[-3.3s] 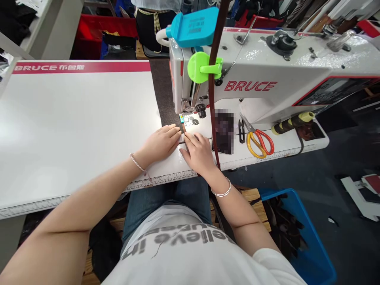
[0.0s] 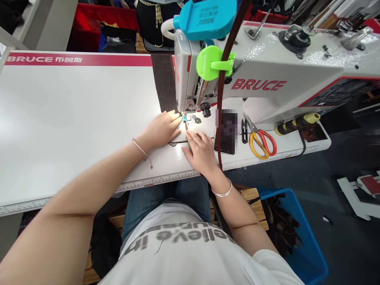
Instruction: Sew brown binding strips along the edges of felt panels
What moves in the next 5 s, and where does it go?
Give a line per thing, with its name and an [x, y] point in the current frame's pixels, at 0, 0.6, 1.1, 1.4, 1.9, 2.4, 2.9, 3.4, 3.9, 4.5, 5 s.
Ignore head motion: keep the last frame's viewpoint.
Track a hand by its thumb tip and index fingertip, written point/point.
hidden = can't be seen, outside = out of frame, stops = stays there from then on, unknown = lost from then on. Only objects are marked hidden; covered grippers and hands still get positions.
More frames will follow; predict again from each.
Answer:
dark felt panel with brown binding: [165, 84] [165, 84] [165, 84] [162, 88] [155, 89] [150, 114] [157, 122] [160, 125] [158, 124] [156, 124] [155, 121]
red and yellow scissors: [259, 139] [259, 139] [259, 139] [259, 139] [259, 139] [259, 139] [259, 139] [259, 139] [259, 139] [259, 144] [244, 172]
long brown binding strip: [218, 136] [218, 136] [216, 136] [218, 139] [218, 140] [218, 144] [218, 143] [218, 141] [217, 144] [219, 143] [220, 147]
left hand: [181, 130]/[181, 125] [181, 130]/[183, 123] [171, 124]/[175, 125] [165, 124]/[170, 125] [157, 129]/[165, 127] [161, 180]/[169, 176] [167, 199]/[179, 197] [187, 208]/[189, 185] [182, 201]/[185, 184] [185, 203]/[186, 186] [185, 209]/[188, 186]
right hand: [183, 147]/[184, 134] [183, 147]/[184, 134] [184, 148]/[184, 136] [184, 149]/[184, 139] [184, 148]/[184, 139] [178, 174]/[177, 162] [181, 187]/[182, 191] [186, 187]/[187, 192] [233, 175]/[228, 176] [265, 155]/[265, 147] unknown

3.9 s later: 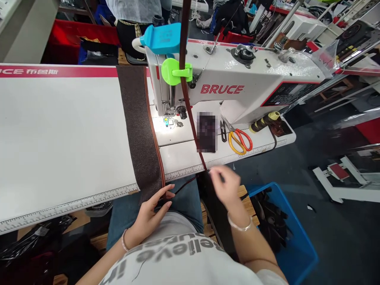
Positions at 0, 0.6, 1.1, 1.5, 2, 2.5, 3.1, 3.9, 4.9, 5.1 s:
dark felt panel with brown binding: [139, 129] [137, 128] [135, 126] [135, 129] [134, 129] [134, 129] [135, 128] [138, 134] [140, 142] [118, 147]
red and yellow scissors: [237, 138] [237, 141] [225, 168] [211, 199] [207, 197] [200, 197] [199, 197] [242, 145] [238, 141] [238, 141]
left hand: [168, 202]/[171, 186] [170, 203]/[172, 187] [171, 209]/[173, 186] [171, 211]/[172, 186] [171, 211]/[172, 185] [171, 212]/[172, 186] [172, 212]/[172, 186] [171, 206]/[171, 184] [168, 252]/[185, 232] [119, 211]/[133, 191]
right hand: [214, 169]/[210, 171] [242, 150]/[242, 143] unknown

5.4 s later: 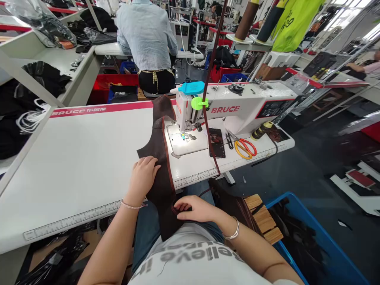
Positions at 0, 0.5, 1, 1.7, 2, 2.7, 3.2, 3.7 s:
dark felt panel with brown binding: [159, 162] [170, 155] [170, 151] [167, 180] [179, 167] [172, 155] [164, 157] [157, 160]
left hand: [160, 164]/[159, 161] [175, 242]/[179, 247] [177, 242]/[180, 250] [161, 179]/[166, 164] unknown
right hand: [177, 220]/[176, 212] [174, 175]/[174, 167] [177, 162]/[176, 168] [186, 213]/[186, 215] [197, 177]/[187, 181] [181, 146]/[172, 148] [175, 179]/[178, 171] [165, 180]/[167, 178]

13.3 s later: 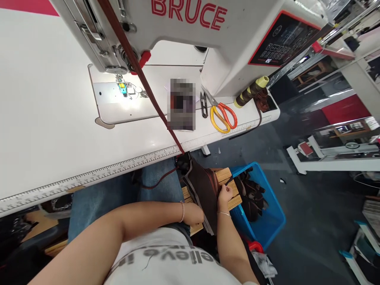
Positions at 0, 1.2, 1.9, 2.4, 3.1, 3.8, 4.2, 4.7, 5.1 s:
stack of dark felt panels: [205, 194] [202, 189] [209, 195] [208, 191] [208, 187] [207, 192] [202, 190] [206, 196] [205, 201]
left hand: [200, 226]/[198, 224] [221, 199]/[220, 203] [212, 200]/[208, 203] [209, 201]/[210, 205] [214, 211]/[213, 214] [210, 199]/[203, 201] [208, 200]/[205, 201] [206, 199]/[203, 199] [208, 192]/[206, 190]
right hand: [225, 182]/[224, 185] [211, 202]/[210, 210] [220, 210]/[227, 207] [196, 218]/[197, 224] [213, 210]/[209, 213] [190, 207]/[188, 210] [208, 201]/[205, 195] [215, 201]/[215, 199] [188, 136]/[192, 119]

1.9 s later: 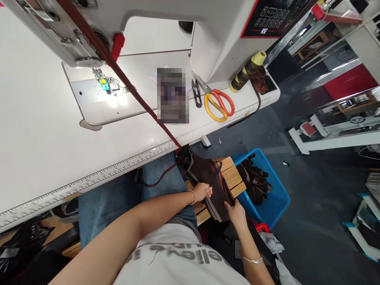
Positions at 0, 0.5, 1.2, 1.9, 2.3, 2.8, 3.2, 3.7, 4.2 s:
stack of dark felt panels: [213, 186] [211, 183] [211, 179] [210, 184] [205, 183] [210, 188] [210, 193] [206, 189] [209, 191]
left hand: [216, 191]/[212, 194] [214, 192]/[214, 196] [218, 202]/[218, 204] [214, 190]/[208, 193] [212, 191]/[210, 193] [210, 191]/[208, 191] [211, 184]/[210, 182] stops
right hand: [225, 200]/[232, 196] [202, 210]/[203, 215] [218, 200]/[214, 204] [194, 200]/[193, 203] [212, 192]/[209, 187] [219, 192]/[219, 190] [183, 130]/[184, 111] [210, 166]/[208, 162] [212, 177]/[206, 168]

